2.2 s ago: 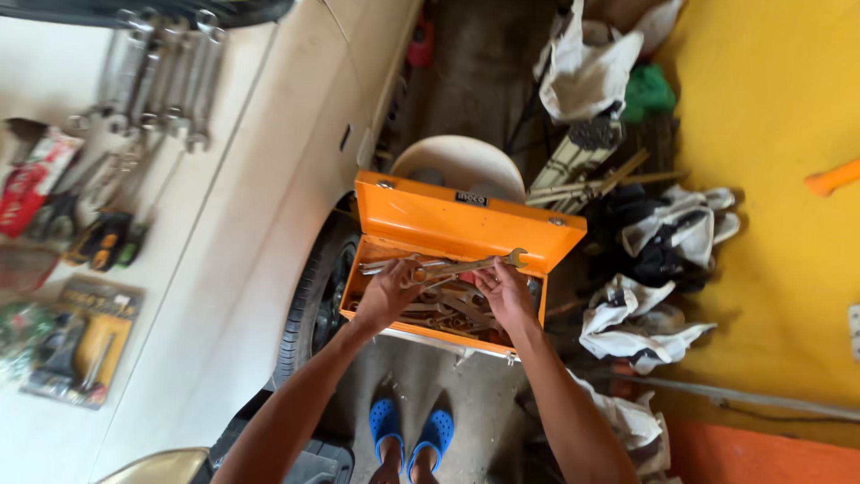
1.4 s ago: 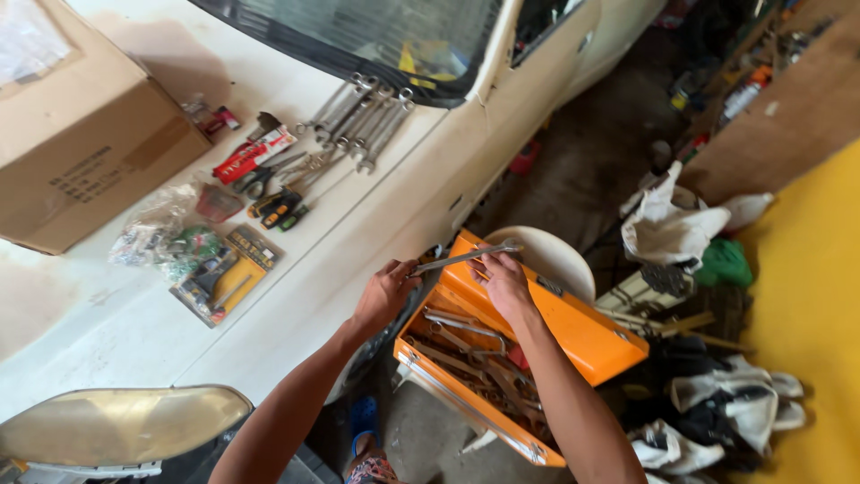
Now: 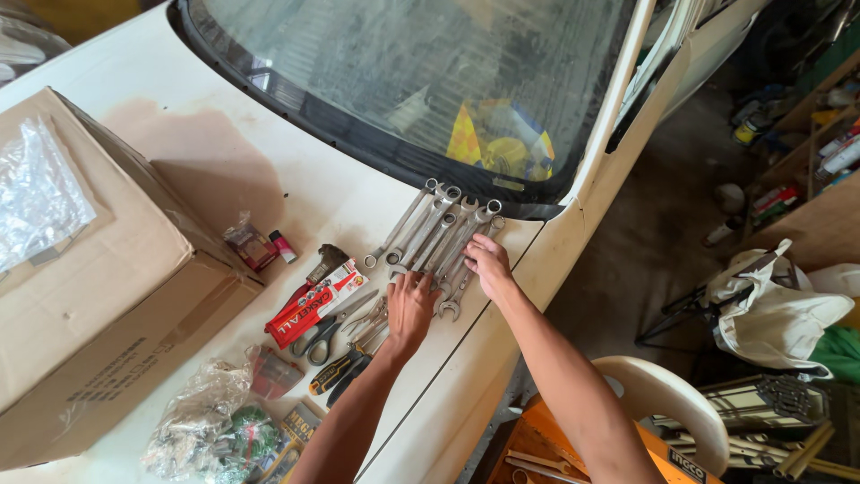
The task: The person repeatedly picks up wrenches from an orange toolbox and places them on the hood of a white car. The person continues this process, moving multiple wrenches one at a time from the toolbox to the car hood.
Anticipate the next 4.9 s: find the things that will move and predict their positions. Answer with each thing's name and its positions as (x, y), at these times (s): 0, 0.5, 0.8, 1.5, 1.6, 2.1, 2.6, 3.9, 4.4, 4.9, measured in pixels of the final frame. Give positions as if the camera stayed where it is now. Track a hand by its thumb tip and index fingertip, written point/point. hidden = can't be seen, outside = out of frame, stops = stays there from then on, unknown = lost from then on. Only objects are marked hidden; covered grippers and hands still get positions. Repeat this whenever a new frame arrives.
left hand: (438, 292)/(430, 273) (440, 294)/(432, 272) (438, 296)/(432, 275) (437, 298)/(431, 278) (449, 298)/(445, 279) (581, 345)/(573, 317) outside/(721, 437) (529, 455)/(527, 452) (522, 439)/(525, 432) (542, 439)/(530, 436)
right hand: (470, 247)/(472, 236) (461, 254)/(470, 236) (461, 262)/(467, 242) (469, 290)/(471, 268) (471, 293)/(472, 270) (595, 354)/(582, 325) (740, 466)/(705, 421) outside (590, 475)/(591, 469) (564, 447)/(564, 443)

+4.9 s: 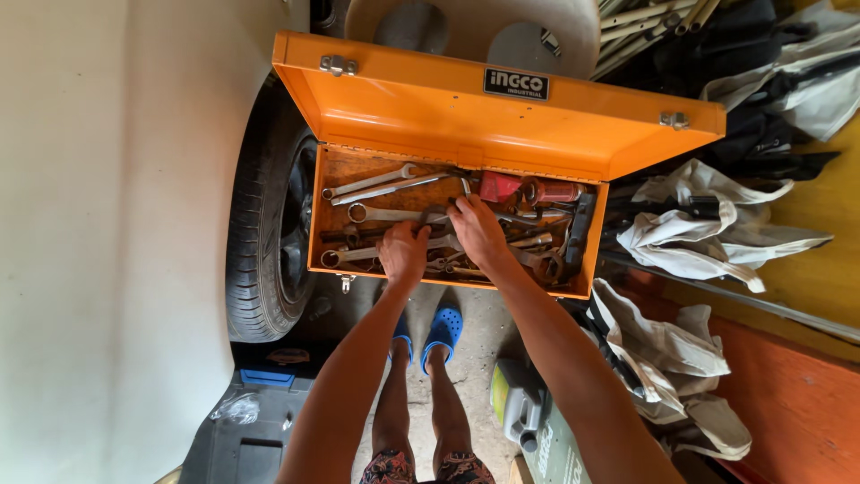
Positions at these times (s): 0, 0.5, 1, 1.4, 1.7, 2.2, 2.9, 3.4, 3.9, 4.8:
small silver hex key: (465, 188) (457, 216) (481, 223) (498, 246) (506, 268) (361, 312) outside outside outside outside
left hand: (428, 227)/(415, 228) (426, 232)/(415, 231) (424, 234)/(412, 235) (471, 240)/(472, 230) (455, 272)/(449, 270) (300, 386)/(295, 345) outside outside outside outside
right hand: (459, 221)/(457, 217) (493, 215)/(480, 207) (502, 243)/(501, 234) (523, 260)/(518, 249) (552, 271)/(545, 256) (447, 256)/(432, 236) (27, 133)/(71, 142) outside outside outside

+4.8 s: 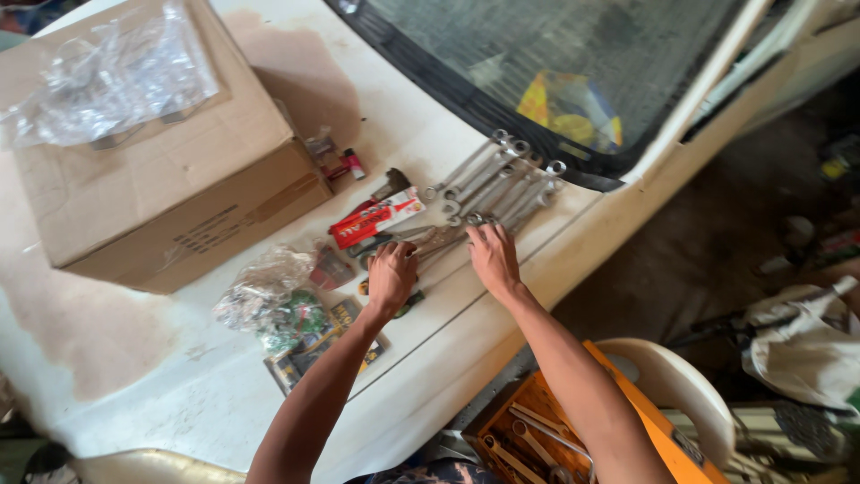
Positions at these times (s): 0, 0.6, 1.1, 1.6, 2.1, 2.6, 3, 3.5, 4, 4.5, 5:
long dark hex key: (622, 444) (622, 444) (622, 444) (622, 444) (622, 444) (622, 444) (622, 444) (584, 424) (594, 433) (621, 469) (591, 434)
left hand: (415, 256)/(412, 249) (535, 284)/(534, 277) (630, 381)/(635, 364) (628, 413)/(631, 402) (607, 401)/(609, 389) (555, 411)/(555, 410) (534, 418)/(535, 411) (532, 413)/(532, 408) (536, 418)/(533, 406) (547, 424)/(544, 414) (514, 393)/(515, 378)
right hand: (470, 246)/(469, 232) (594, 312)/(601, 299) (703, 467)/(710, 464) outside outside outside/(620, 479) (582, 465)/(579, 465) (584, 453)/(579, 458) (591, 453)/(585, 451) (632, 458)/(626, 454) (617, 400)/(611, 391)

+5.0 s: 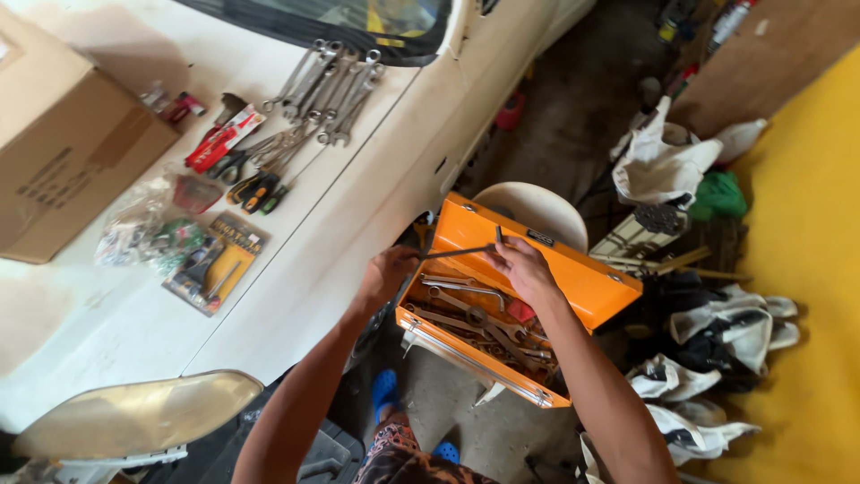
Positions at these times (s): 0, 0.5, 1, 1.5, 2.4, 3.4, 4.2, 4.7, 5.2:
long dark hex key: (457, 251) (392, 192) (341, 164) (291, 169) (289, 174) (256, 141) stops
left hand: (414, 262)/(414, 253) (356, 208)/(355, 202) (310, 183)/(309, 177) (267, 193)/(263, 186) (263, 194)/(258, 190) (351, 165)/(351, 172) (539, 219)/(545, 210) (535, 223)/(537, 218) (537, 273)/(539, 269)
right hand: (500, 245)/(496, 242) (438, 178)/(436, 173) (382, 145)/(381, 143) (325, 154)/(326, 152) (324, 162)/(328, 155) (367, 167)/(361, 169) (542, 223)/(531, 214) (546, 239)/(532, 231) (546, 275)/(563, 268)

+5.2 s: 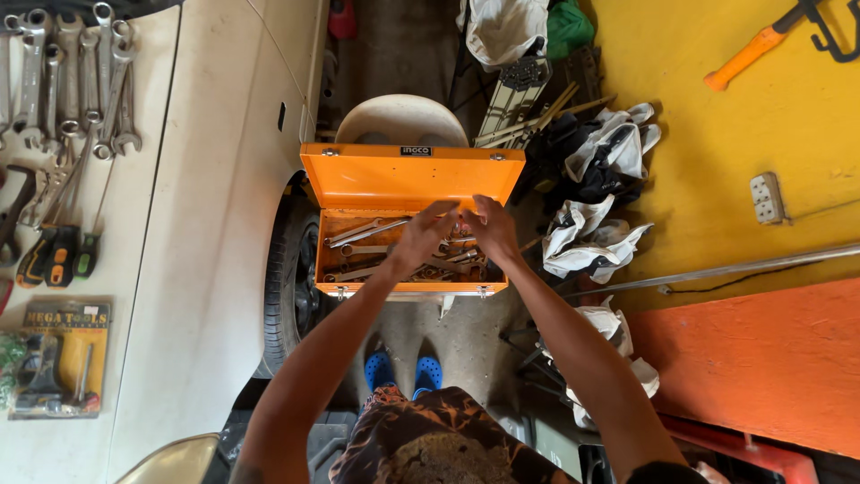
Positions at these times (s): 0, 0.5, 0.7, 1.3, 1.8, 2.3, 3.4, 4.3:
large rusty wrench: hidden (425, 259) (425, 259) (429, 260) (422, 257) (411, 238) (309, 222) (85, 131)
left hand: (451, 214)/(452, 205) (387, 256)/(387, 252) (380, 262)/(384, 259) (390, 254)/(385, 246) (376, 257)/(373, 251) (362, 242)/(360, 234) (290, 270)/(266, 231) (139, 180)/(126, 178)
right hand: (462, 209)/(475, 192) (480, 254)/(483, 239) (479, 267)/(479, 259) (466, 269)/(473, 261) (465, 264)/(468, 255) (460, 243)/(466, 221) (370, 190)/(360, 173) (159, 101)/(112, 88)

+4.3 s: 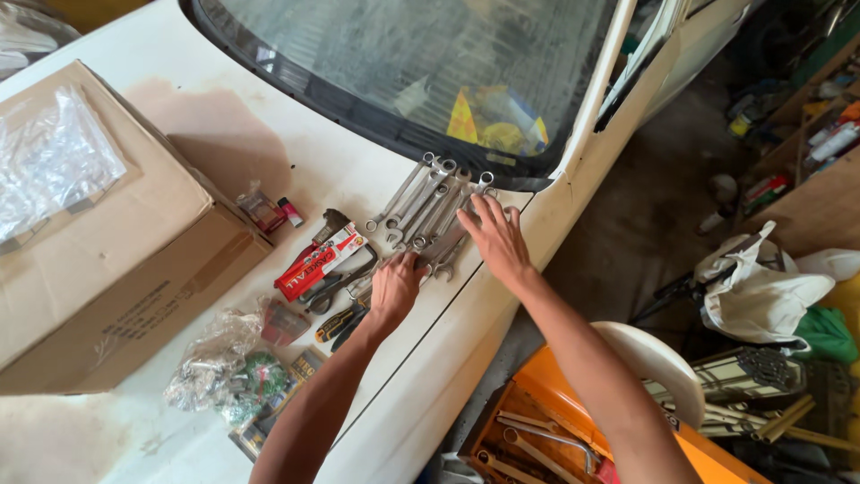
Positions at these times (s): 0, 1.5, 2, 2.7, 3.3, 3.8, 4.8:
large rusty wrench: (449, 241) (413, 193) (411, 193) (400, 189) stops
left hand: (425, 269)/(416, 262) (401, 227)/(394, 226) (404, 224)/(394, 224) (424, 234)/(418, 218) (503, 268)/(521, 255) (673, 407)/(650, 372) (652, 431)/(639, 405)
right hand: (483, 231)/(464, 211) (426, 237)/(422, 220) (425, 238)/(423, 224) (437, 242)/(433, 226) (530, 274)/(519, 250) (664, 373)/(652, 340) (655, 426)/(639, 409)

